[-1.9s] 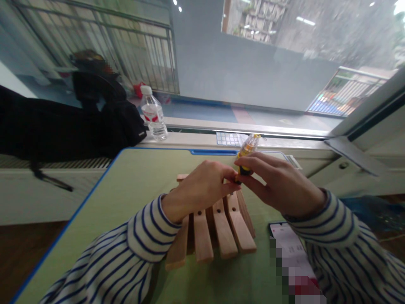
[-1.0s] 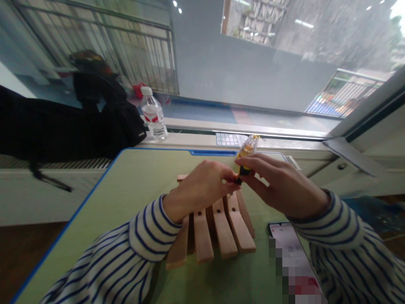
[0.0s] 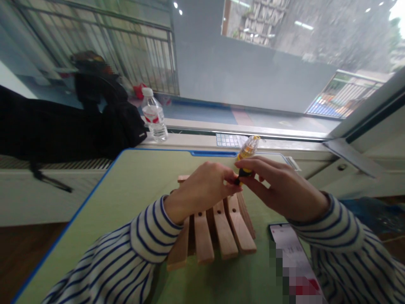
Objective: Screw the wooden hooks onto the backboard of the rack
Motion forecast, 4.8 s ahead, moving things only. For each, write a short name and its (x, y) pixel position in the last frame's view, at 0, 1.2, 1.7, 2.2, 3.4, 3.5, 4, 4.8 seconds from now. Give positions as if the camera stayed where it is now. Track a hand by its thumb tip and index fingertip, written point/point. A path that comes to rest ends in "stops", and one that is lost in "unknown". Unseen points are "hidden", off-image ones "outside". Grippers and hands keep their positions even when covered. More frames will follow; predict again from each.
left hand: (242, 187)/(241, 189) (240, 189)/(240, 191) (242, 187)/(240, 186) (240, 189)/(241, 188) (238, 187)/(242, 186) (237, 187)/(243, 186) (239, 186)/(240, 185) (252, 239)/(252, 240)

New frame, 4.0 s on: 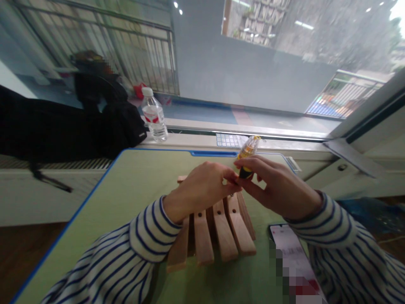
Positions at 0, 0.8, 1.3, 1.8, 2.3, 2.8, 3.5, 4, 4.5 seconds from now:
left hand: (240, 186)/(240, 186) (252, 240)/(252, 241) (257, 238)/(256, 242) (267, 243)/(260, 244) (238, 188)/(234, 189) (237, 183)/(239, 185) (235, 181)/(238, 189) (234, 181)/(238, 186) (241, 185)/(241, 182)

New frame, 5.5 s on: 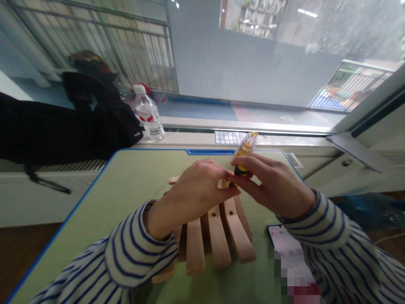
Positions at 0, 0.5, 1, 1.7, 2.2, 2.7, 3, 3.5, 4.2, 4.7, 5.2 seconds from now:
right hand: (234, 181)/(231, 169) (235, 179)/(229, 171) (232, 179)/(226, 163) (234, 180)/(228, 169) (233, 181)/(222, 162) (232, 179)/(226, 167) (231, 180)/(226, 166) (233, 179)/(224, 162) (231, 181)/(223, 165) (230, 179)/(225, 167) (230, 180)/(227, 166)

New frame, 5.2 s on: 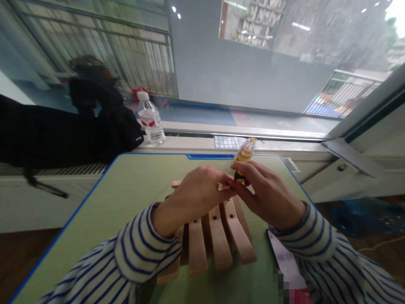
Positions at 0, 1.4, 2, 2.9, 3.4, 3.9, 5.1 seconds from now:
left hand: (239, 190)/(237, 189) (237, 189)/(236, 189) (234, 190)/(239, 190) (223, 192)/(228, 194) (229, 191)/(235, 188) (238, 190)/(236, 187) (239, 189)/(243, 187)

